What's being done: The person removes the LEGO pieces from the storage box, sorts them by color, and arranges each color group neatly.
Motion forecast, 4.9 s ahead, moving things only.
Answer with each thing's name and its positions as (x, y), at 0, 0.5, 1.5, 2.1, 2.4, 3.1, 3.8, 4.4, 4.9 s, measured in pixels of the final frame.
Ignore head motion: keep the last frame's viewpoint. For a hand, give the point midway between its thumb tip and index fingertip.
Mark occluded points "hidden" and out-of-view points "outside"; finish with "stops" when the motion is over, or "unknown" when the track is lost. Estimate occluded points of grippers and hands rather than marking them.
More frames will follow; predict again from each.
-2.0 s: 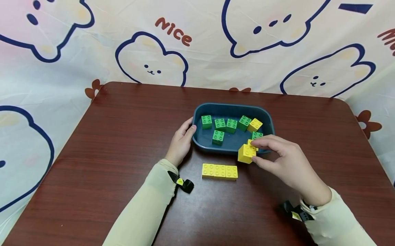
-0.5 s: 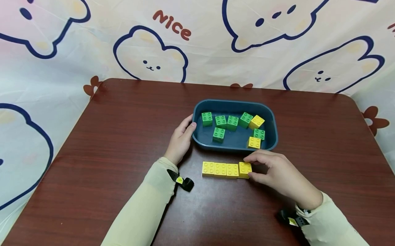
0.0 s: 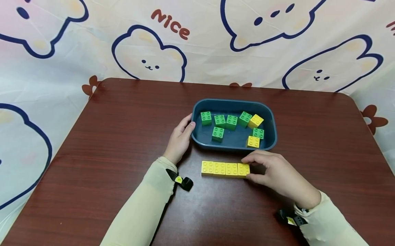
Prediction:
yellow LEGO brick: (256, 121) (256, 121) (256, 121) (256, 121) (256, 121) (256, 122) (253, 122) (245, 126) (243, 126)
right hand: (240, 169) (239, 170) (245, 152) (251, 141) (251, 131) (250, 118) (246, 118) (243, 120) (240, 122)

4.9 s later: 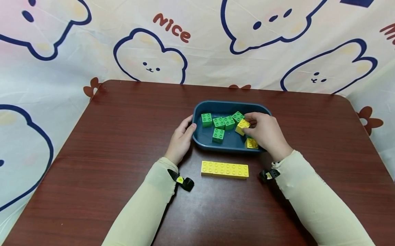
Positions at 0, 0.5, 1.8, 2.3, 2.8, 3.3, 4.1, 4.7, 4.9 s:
yellow LEGO brick: (243, 127) (244, 128) (258, 162) (257, 169) (254, 172) stops
right hand: (240, 123) (242, 124) (255, 161) (254, 168) (249, 171) (249, 171) (248, 169) (251, 150) (247, 143)

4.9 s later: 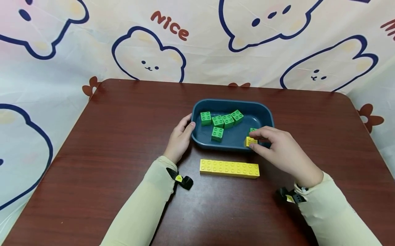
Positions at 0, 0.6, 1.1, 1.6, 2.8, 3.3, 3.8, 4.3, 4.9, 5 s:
yellow LEGO brick: (251, 141) (246, 141) (244, 141) (245, 142) (243, 140) (248, 138) (256, 141) (264, 151) (271, 162) (271, 164)
right hand: (245, 141) (242, 139) (245, 138) (242, 138) (241, 138) (246, 137) (254, 141) (263, 152) (269, 161) (269, 162)

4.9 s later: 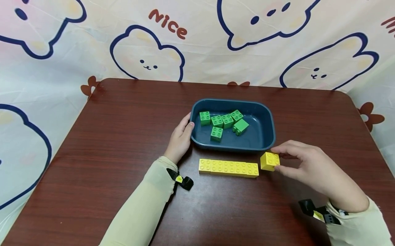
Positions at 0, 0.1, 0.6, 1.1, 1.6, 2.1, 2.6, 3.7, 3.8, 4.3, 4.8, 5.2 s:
yellow LEGO brick: (270, 161) (270, 163) (266, 168) (265, 170) (265, 171) (260, 167) stops
green LEGO brick: (240, 126) (240, 126) (240, 126) (240, 126) (240, 126) (240, 126) (240, 126) (239, 128) (239, 128) (239, 132) (236, 132) (237, 136)
right hand: (268, 160) (268, 162) (262, 168) (261, 172) (260, 172) (260, 156) (245, 134) (237, 128) (237, 129) (233, 133) (237, 133) (238, 138)

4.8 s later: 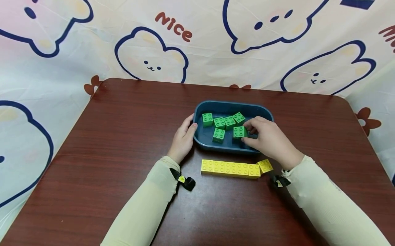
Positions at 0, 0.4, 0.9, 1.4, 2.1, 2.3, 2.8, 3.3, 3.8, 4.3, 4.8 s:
green LEGO brick: (239, 133) (240, 136) (230, 160) (219, 178) (207, 187) stops
right hand: (239, 134) (241, 139) (229, 163) (219, 181) (206, 190) (206, 191) (206, 191) (220, 174) (238, 143) (241, 128) (240, 118)

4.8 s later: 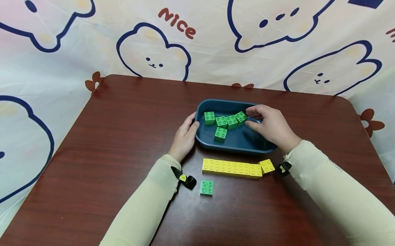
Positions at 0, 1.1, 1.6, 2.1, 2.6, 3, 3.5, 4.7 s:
green LEGO brick: (241, 118) (241, 118) (241, 120) (242, 123) (247, 120) (248, 129) (239, 157) (221, 189)
right hand: (242, 118) (240, 119) (238, 119) (240, 123) (245, 119) (246, 130) (238, 159) (219, 191)

